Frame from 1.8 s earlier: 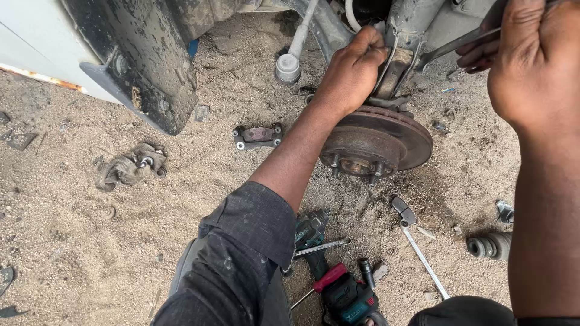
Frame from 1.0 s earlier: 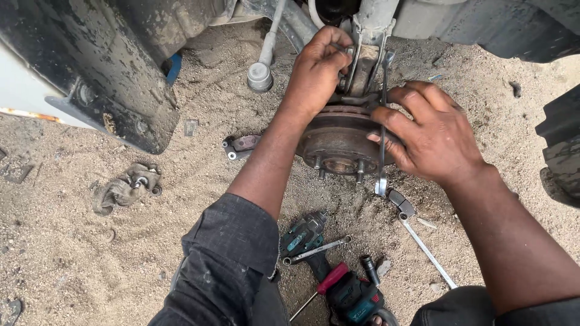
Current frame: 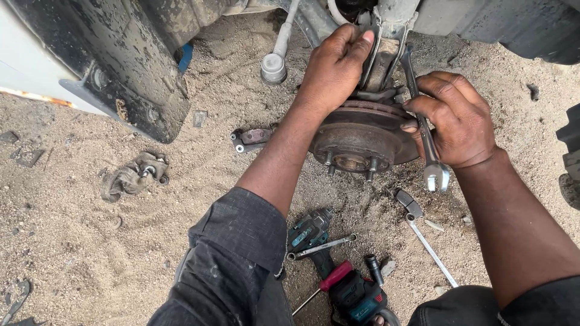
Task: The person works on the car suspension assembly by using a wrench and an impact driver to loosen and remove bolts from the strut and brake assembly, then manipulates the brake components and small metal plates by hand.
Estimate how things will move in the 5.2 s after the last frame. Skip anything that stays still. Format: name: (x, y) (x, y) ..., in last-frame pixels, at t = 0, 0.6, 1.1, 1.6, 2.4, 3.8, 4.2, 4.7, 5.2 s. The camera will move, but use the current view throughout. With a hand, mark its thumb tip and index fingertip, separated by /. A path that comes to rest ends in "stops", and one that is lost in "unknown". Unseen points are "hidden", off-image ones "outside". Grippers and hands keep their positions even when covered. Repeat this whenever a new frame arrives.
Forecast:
large combination wrench: (420, 116) (426, 28) (492, 23) (473, 71) (411, 118) (467, 17) (409, 116) (455, 92) (447, 100)
left hand: (369, 38)/(367, 42) (364, 34)/(362, 48) (368, 37)/(368, 37) (367, 39)/(372, 31) (361, 37)/(356, 28) (364, 37)/(361, 24) (363, 35)/(358, 25) (364, 39)/(356, 26) (375, 33)/(363, 27)
right hand: (399, 113)/(415, 98) outside (489, 24)/(479, 34) (439, 61)/(434, 62) (392, 119)/(404, 112) outside/(473, 13) (400, 108)/(407, 106) (434, 72)/(427, 86) (472, 100)/(459, 110)

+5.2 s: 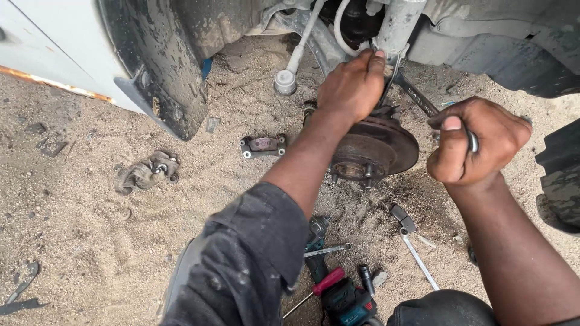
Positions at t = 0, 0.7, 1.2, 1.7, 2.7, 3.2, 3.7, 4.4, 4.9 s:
large combination wrench: (433, 110) (441, 38) (443, 23) (463, 56) (450, 31) (454, 48) (430, 93) (450, 79) (467, 42)
left hand: (378, 53)/(369, 48) (384, 58)/(375, 54) (378, 53)/(366, 49) (378, 51)/(368, 54) (380, 64)/(368, 61) (378, 51)/(363, 46) (379, 47)/(360, 42) (378, 55)/(369, 49) (378, 54)/(371, 61)
right hand: (451, 110)/(444, 120) outside outside outside/(521, 55) outside outside/(529, 20) (485, 128)/(470, 137) (506, 58)/(495, 61) outside/(515, 13)

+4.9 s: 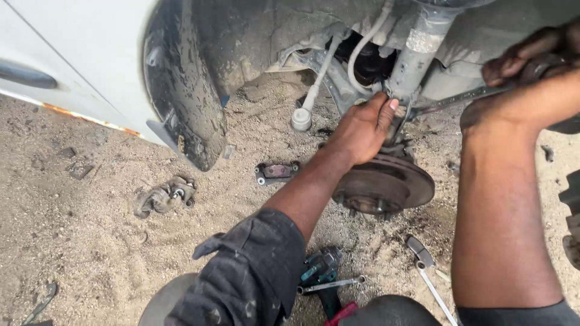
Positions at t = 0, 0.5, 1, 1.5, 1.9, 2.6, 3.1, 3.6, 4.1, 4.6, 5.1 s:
large combination wrench: (480, 93) (477, 119) (434, 153) (458, 124) (465, 103) (467, 82) (446, 163) (477, 100) (448, 145) (459, 123) (493, 96)
left hand: (394, 99)/(388, 103) (366, 122)/(361, 120) (373, 121)/(370, 130) (367, 125)/(368, 125) (371, 124)/(370, 125) (370, 123)/(369, 125) (367, 124)/(370, 125) (365, 128)/(368, 125) (368, 127)/(371, 128) (362, 131)/(368, 128) (363, 126)/(367, 125)
right hand: outside/(526, 71) (547, 92)/(500, 126) (496, 151)/(469, 169) (550, 92)/(506, 126) (462, 98)/(446, 111) (456, 75)/(445, 96) (417, 155)/(423, 149) (492, 86)/(469, 106) (431, 138)/(435, 138) (440, 121)/(439, 124) (469, 92)/(463, 102)

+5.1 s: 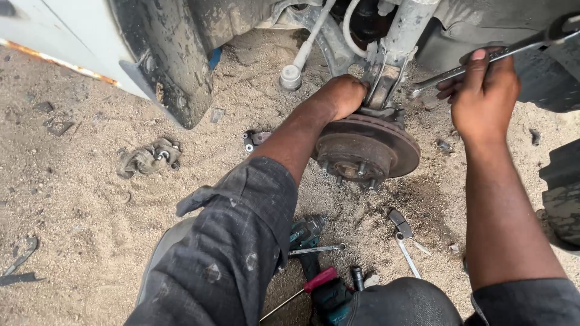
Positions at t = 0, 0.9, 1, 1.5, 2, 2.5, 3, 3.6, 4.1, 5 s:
large combination wrench: (489, 57) (426, 151) (426, 149) (443, 56) (477, 79) (434, 127) (425, 136) stops
left hand: (356, 92)/(360, 92) (360, 89)/(360, 92) (357, 93)/(359, 93) (353, 96)/(356, 92) (346, 100)/(351, 95) (353, 97)/(356, 96) (352, 98)/(356, 98) (352, 94)/(357, 93) (350, 97)/(354, 97) (357, 97)/(359, 98)
right hand: (467, 52)/(459, 64) (415, 132)/(412, 131) (415, 127)/(411, 130) (466, 18)/(462, 23) (508, 38)/(482, 68) (449, 101)/(430, 124) (425, 107)/(416, 132) (415, 111)/(415, 130) (405, 122)/(410, 130) (472, 117)/(449, 96)

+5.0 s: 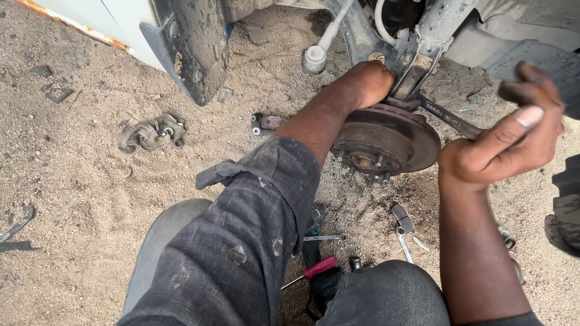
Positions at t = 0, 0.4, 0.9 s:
large combination wrench: (462, 125) (458, 79) (468, 56)
left hand: (381, 83)/(382, 84) (395, 74)/(386, 81) (391, 79)/(387, 81)
right hand: (529, 105)/(499, 83) outside/(568, 11) outside/(526, 19)

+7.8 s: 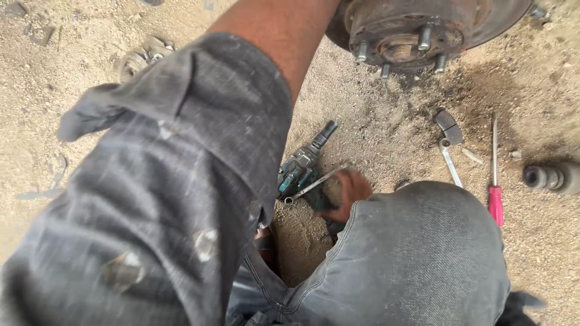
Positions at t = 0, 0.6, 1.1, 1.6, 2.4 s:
teal cordless impact driver: (310, 186) (308, 206) (451, 180) (356, 84) outside
right hand: (318, 215)/(338, 173) (344, 197)/(354, 166) (404, 216)/(422, 193) (478, 135)/(483, 85) outside

